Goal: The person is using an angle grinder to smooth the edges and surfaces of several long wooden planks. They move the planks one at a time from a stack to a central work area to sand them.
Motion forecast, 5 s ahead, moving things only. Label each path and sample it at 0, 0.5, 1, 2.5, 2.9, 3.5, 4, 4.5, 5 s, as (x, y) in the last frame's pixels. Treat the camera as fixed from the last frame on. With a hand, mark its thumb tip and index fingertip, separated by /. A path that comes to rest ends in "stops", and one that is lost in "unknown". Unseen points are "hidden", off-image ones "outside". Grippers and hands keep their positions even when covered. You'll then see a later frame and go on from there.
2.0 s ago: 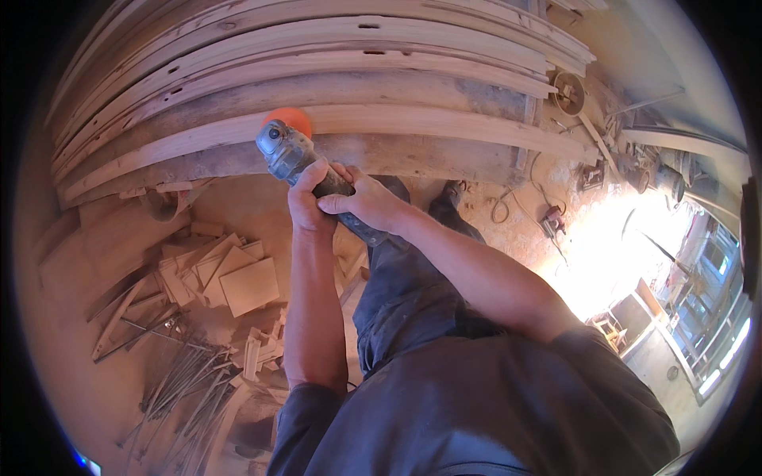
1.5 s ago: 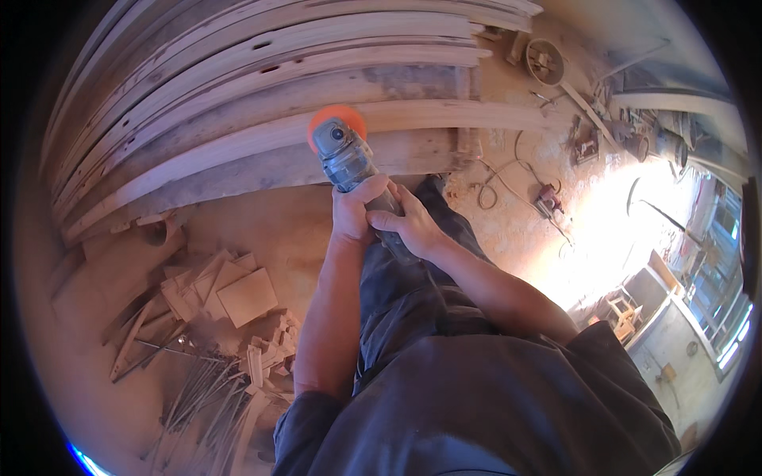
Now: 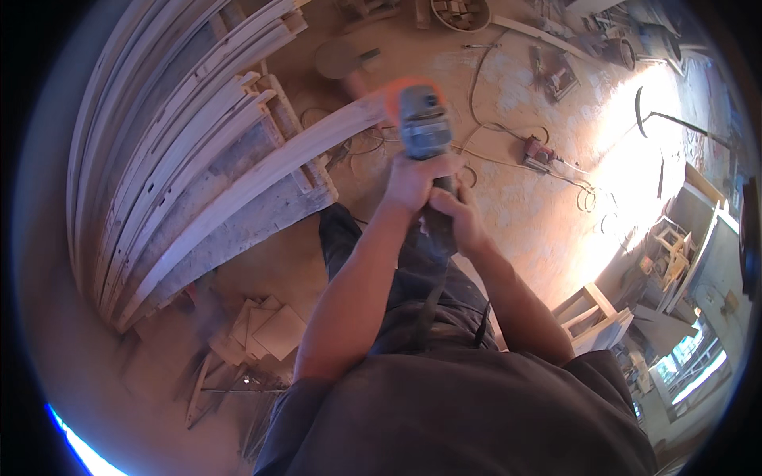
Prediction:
angle grinder with orange disc: (429, 152) (416, 152) (337, 170) (299, 195) (178, 270) (149, 303) (139, 304) (120, 325) (132, 327)
long grooved wooden plank: (226, 205) (226, 205) (226, 205) (226, 205) (226, 205) (226, 205) (226, 205) (226, 205) (211, 184)
left hand: (447, 162)/(443, 157) (437, 160)/(433, 156) (356, 175)/(358, 171) (304, 199)/(311, 195) (171, 273)/(176, 267) (146, 296)/(151, 290) (137, 304)/(140, 300) (114, 323)/(116, 322) (128, 328)/(131, 323)
right hand: (426, 197)/(420, 186) (420, 196)/(416, 184) (345, 214)/(350, 194) (319, 224)/(323, 226) (189, 283)/(195, 275) (149, 314)/(154, 308) (143, 316)/(149, 308) (127, 327)/(126, 314) (150, 281)/(138, 269)

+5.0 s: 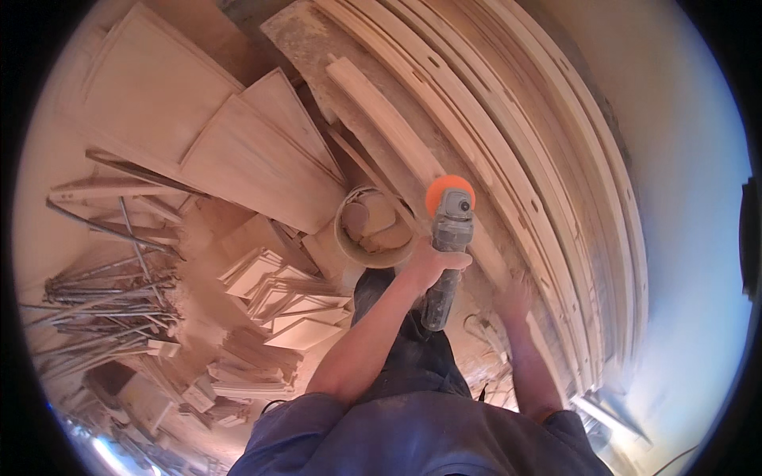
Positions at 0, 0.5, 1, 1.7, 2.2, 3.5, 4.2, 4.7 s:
angle grinder with orange disc: (448, 248) (447, 297) (483, 310) (401, 159) (392, 168) (524, 366) (555, 405) (561, 414)
long grooved wooden plank: (488, 256) (474, 248) (461, 249) (461, 249) (461, 249) (461, 249) (461, 249) (550, 371)
left hand: (467, 257)/(460, 250) (463, 306)/(459, 298) (497, 319)/(491, 312) (418, 158)/(417, 165) (413, 162)/(411, 168) (532, 376)/(527, 373) (555, 409)/(551, 408) (563, 416)/(560, 408)
right hand: (499, 290)/(516, 270) (521, 314)/(532, 301) (484, 339)/(493, 320) (389, 196)/(398, 182) (378, 220)/(390, 196) (499, 389)/(502, 375) (540, 416)/(540, 404) (569, 397)/(565, 395)

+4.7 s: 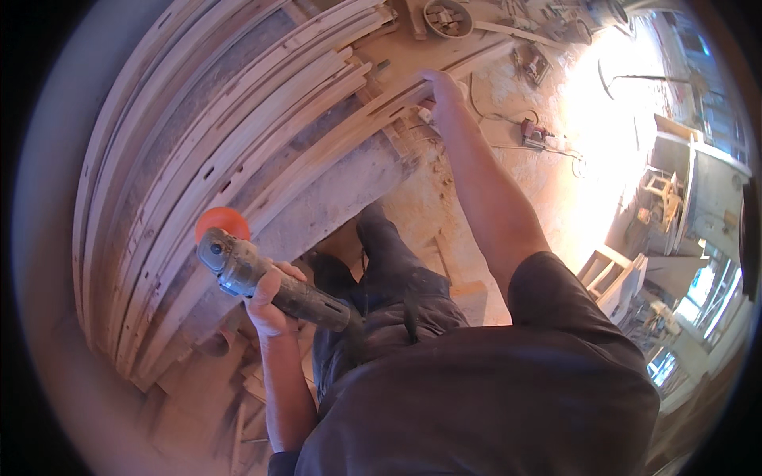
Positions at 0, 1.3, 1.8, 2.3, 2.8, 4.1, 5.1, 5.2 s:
angle grinder with orange disc: (264, 282) (255, 325) (253, 333) (250, 341) (250, 360) (233, 415) (260, 424) (256, 421)
long grooved wooden plank: (307, 167) (286, 159) (309, 145) (255, 201) (195, 274) (158, 368) (97, 273) (98, 269)
left hand: (272, 275)/(271, 262) (251, 315)/(256, 304) unknown
right hand: (423, 68)/(423, 74) (403, 73)/(404, 83) (419, 70)/(414, 79) (432, 68)/(432, 68) (308, 155)/(289, 143) (264, 275)/(274, 249) (139, 199)/(133, 185) (147, 197)/(140, 187)

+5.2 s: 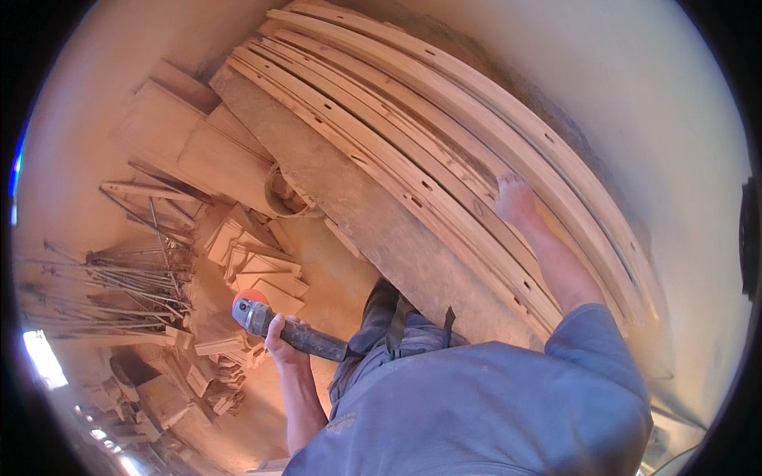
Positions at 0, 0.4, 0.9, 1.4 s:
long grooved wooden plank: (458, 137) (465, 154) stops
long knotty wooden plank: (437, 145) (437, 145) (451, 162) (446, 170)
right hand: (498, 195)/(503, 181) (525, 244)/(540, 236) (537, 242)/(545, 243) (534, 282)/(544, 256)

